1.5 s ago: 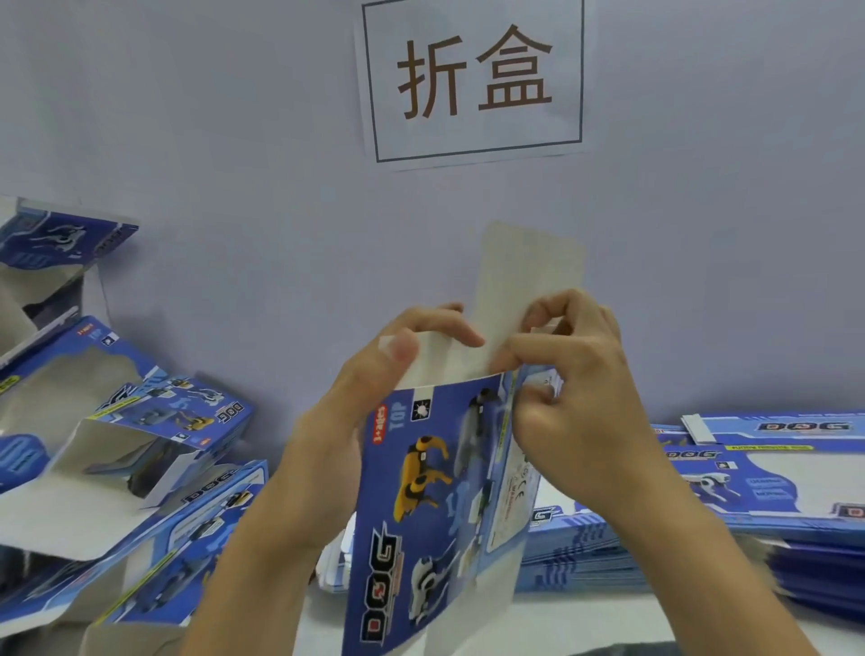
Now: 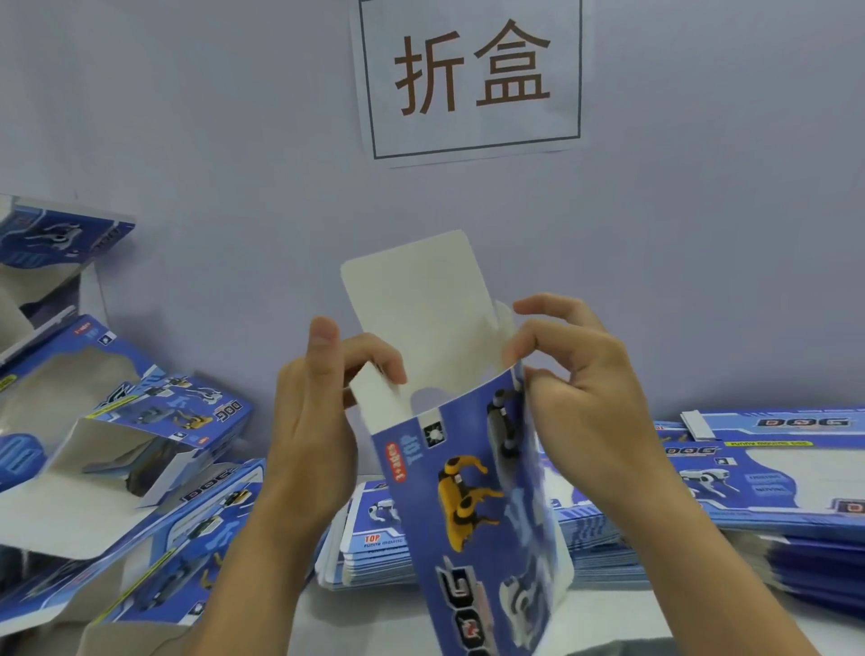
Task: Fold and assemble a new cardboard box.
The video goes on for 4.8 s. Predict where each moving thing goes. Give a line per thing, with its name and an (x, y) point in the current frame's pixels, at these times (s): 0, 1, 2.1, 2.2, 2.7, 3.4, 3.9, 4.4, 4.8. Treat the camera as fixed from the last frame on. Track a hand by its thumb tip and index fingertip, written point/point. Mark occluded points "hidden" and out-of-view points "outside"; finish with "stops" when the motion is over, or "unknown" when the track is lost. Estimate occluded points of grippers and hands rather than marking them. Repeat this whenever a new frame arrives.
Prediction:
blue robot dog toy box: (466, 494) (483, 466) (479, 414) (482, 415) (448, 417) (448, 467) (459, 472) stops
left hand: (330, 319)/(411, 384) (447, 386)/(406, 336) (429, 341)/(447, 360) (440, 345)/(466, 362) (422, 336)/(416, 325) (380, 313)/(374, 302) (406, 332)/(409, 301) (419, 333)/(434, 346) (419, 317)/(449, 310)
right hand: (537, 376)/(500, 380) (543, 354)/(491, 347) (504, 342)/(496, 326) (502, 345)/(509, 321) (493, 339)/(491, 312) (494, 362)/(494, 323) (498, 357)/(533, 290) (498, 356)/(482, 341) (500, 349)/(498, 310)

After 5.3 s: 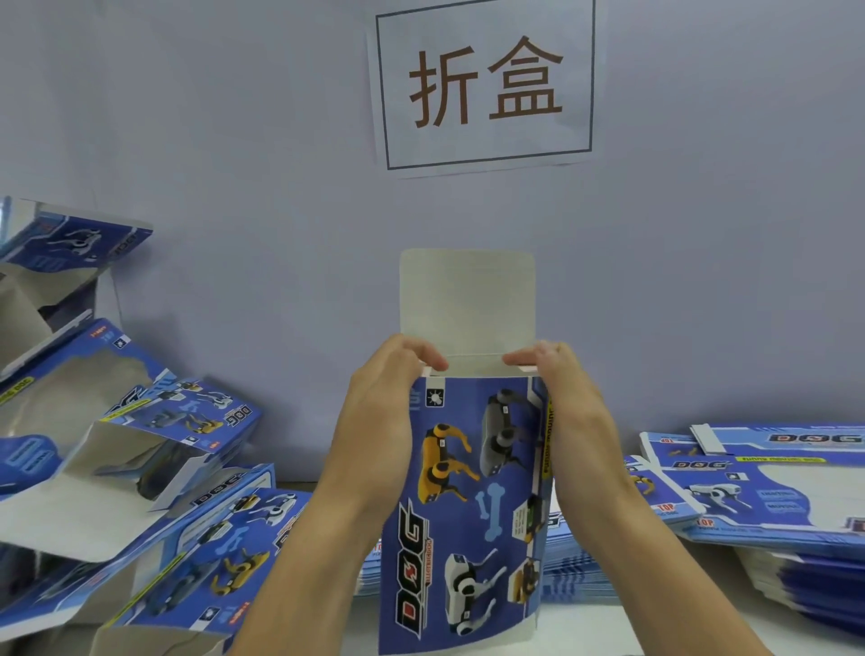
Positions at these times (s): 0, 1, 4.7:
blue robot dog toy box: (466, 500) (481, 505) (490, 472)
left hand: (424, 349)/(451, 370) (427, 360)/(444, 327) (363, 328)/(417, 312)
right hand: (538, 352)/(496, 367) (539, 373)/(517, 328) (534, 351)/(518, 322)

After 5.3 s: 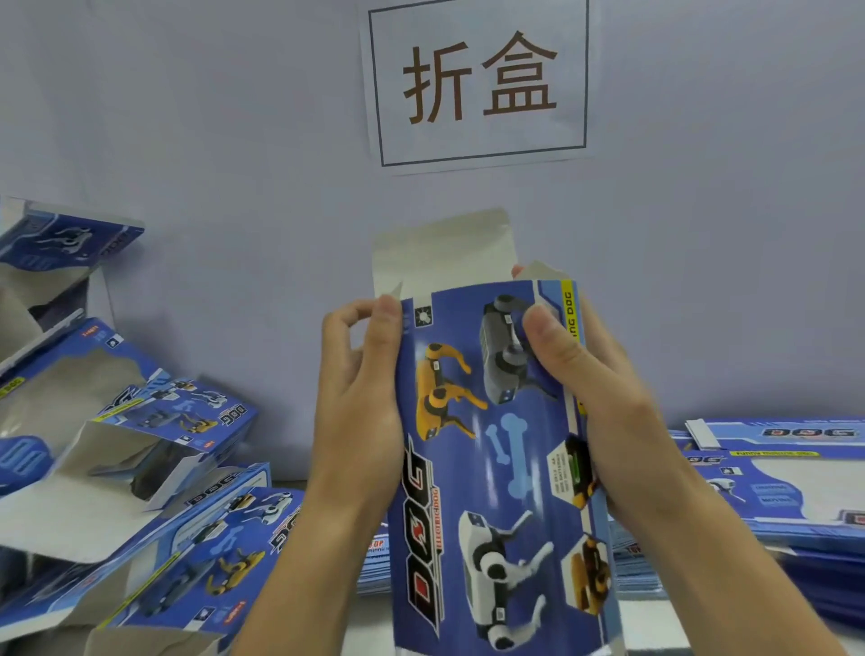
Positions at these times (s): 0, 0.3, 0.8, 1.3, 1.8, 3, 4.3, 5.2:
blue robot dog toy box: (497, 460) (503, 441) (488, 456) (471, 463) (490, 493) (484, 485) (488, 487) (467, 483)
left hand: (393, 307)/(406, 315) (402, 307)/(414, 290) (407, 319)/(430, 337) (416, 320)/(422, 350) (403, 359)/(417, 359) (443, 348)/(437, 345) (427, 351)/(443, 351) (422, 348)/(417, 375)
right hand: (523, 317)/(494, 291) (552, 305)/(527, 259) (503, 342)/(518, 306) (490, 353)/(503, 322) (543, 355)/(522, 350) (526, 346)/(519, 341) (539, 339)/(521, 353) (515, 356)/(501, 339)

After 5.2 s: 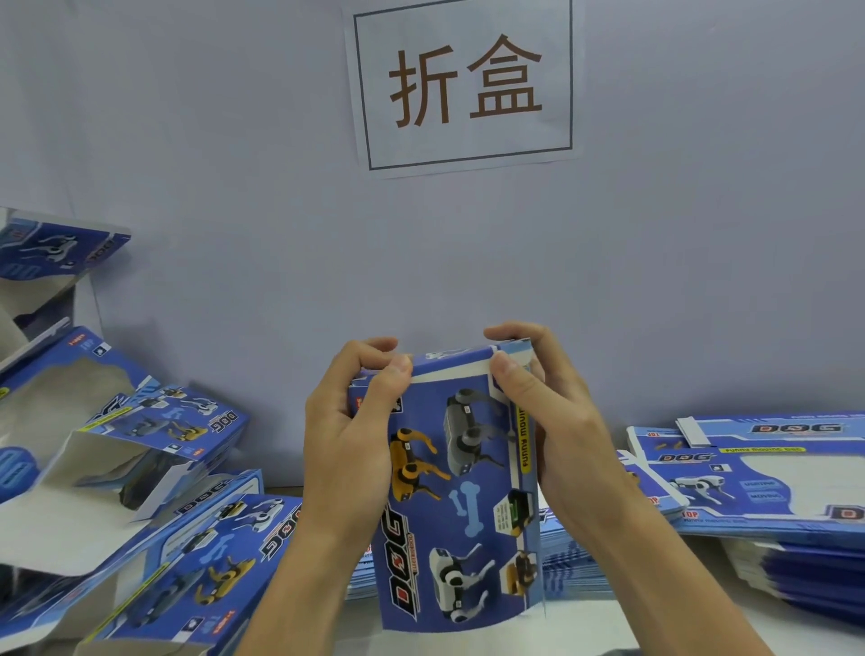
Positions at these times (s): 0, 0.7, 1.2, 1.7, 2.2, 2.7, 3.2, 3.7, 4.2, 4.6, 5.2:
blue robot dog toy box: (453, 487) (443, 486) (452, 487) (451, 488) (451, 486) (451, 486) (460, 484) (465, 480) (495, 485) stops
left hand: (407, 352)/(403, 379) (446, 351)/(439, 361) (452, 355)/(471, 332) (468, 345)/(491, 333) (473, 362)/(484, 340) (460, 350)/(465, 326) (457, 389)/(392, 323) (481, 393)/(419, 341) (485, 375)/(429, 310) (434, 345)/(437, 354) (438, 367)/(447, 368)
right hand: (499, 359)/(486, 342) (450, 399)/(467, 313) (449, 407)/(485, 302) (417, 439)/(456, 318) (422, 441)/(474, 310) (418, 437)/(465, 306) (477, 413)/(518, 327) (541, 334)/(523, 340) (537, 340)/(500, 319) (553, 374)/(522, 364) (554, 377)/(532, 373)

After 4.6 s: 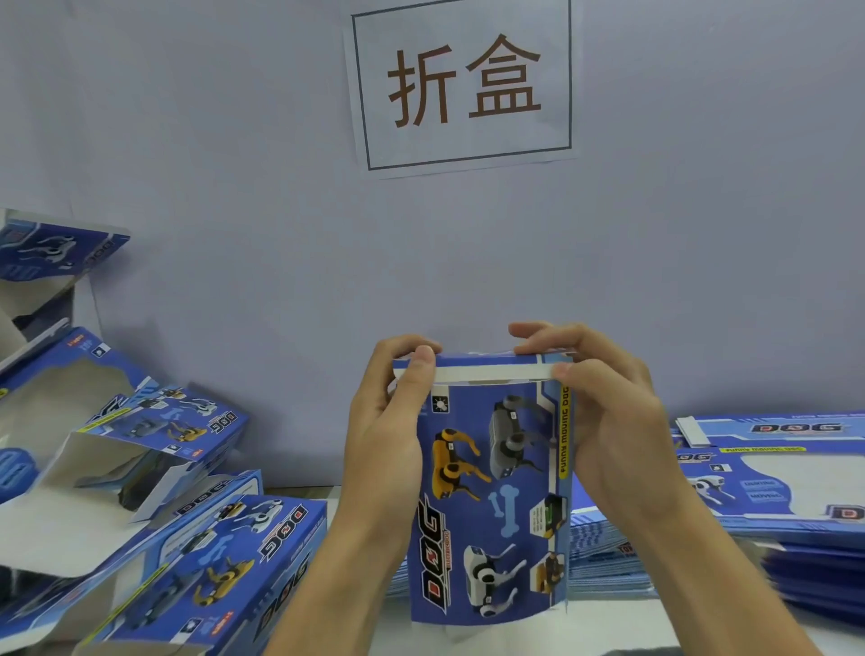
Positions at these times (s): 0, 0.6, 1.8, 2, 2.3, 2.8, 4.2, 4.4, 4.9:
blue robot dog toy box: (488, 490) (488, 489) (487, 488) (486, 486) (481, 486) (398, 405) (449, 472) (447, 472) (483, 505)
left hand: (432, 345)/(436, 354) (436, 367)/(445, 368) (461, 398)/(456, 385) (462, 399)/(455, 380) (459, 397)/(450, 376) (324, 348)/(300, 362) (425, 405)/(387, 353) (428, 410)/(393, 357) (459, 420)/(408, 368)
right hand: (552, 374)/(521, 364) (552, 377)/(530, 373) (526, 391)/(514, 386) (528, 391)/(518, 379) (522, 391)/(513, 388) (483, 363)/(489, 342) (468, 440)/(466, 411) (478, 450)/(465, 412) (505, 439)/(503, 358)

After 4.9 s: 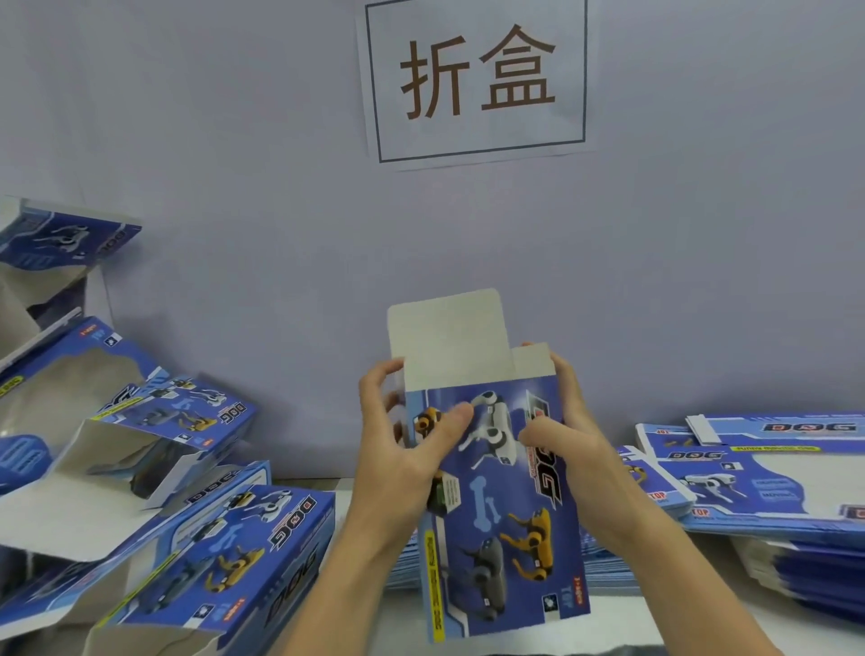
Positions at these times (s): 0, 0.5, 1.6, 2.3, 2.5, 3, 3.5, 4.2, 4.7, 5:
blue robot dog toy box: (495, 498) (486, 526) (474, 531) (489, 548) (496, 553) (478, 542) (473, 522) (478, 544) stops
left hand: (472, 413)/(420, 360) (448, 404)/(426, 389) (443, 394)/(425, 372) (492, 414)/(453, 361) (505, 420)/(466, 363) (443, 411)/(426, 375) (431, 390)/(429, 386) (407, 410)/(402, 392) (403, 414)/(414, 399) (369, 407)/(408, 439)
right hand: (517, 432)/(516, 352) (487, 420)/(497, 370) (514, 374)/(513, 371) (554, 417)/(513, 412) (565, 424)/(537, 442) (524, 389)/(480, 398) (518, 394)/(499, 373) (511, 419)/(513, 392) (513, 419)/(508, 383) (540, 416)/(510, 437)

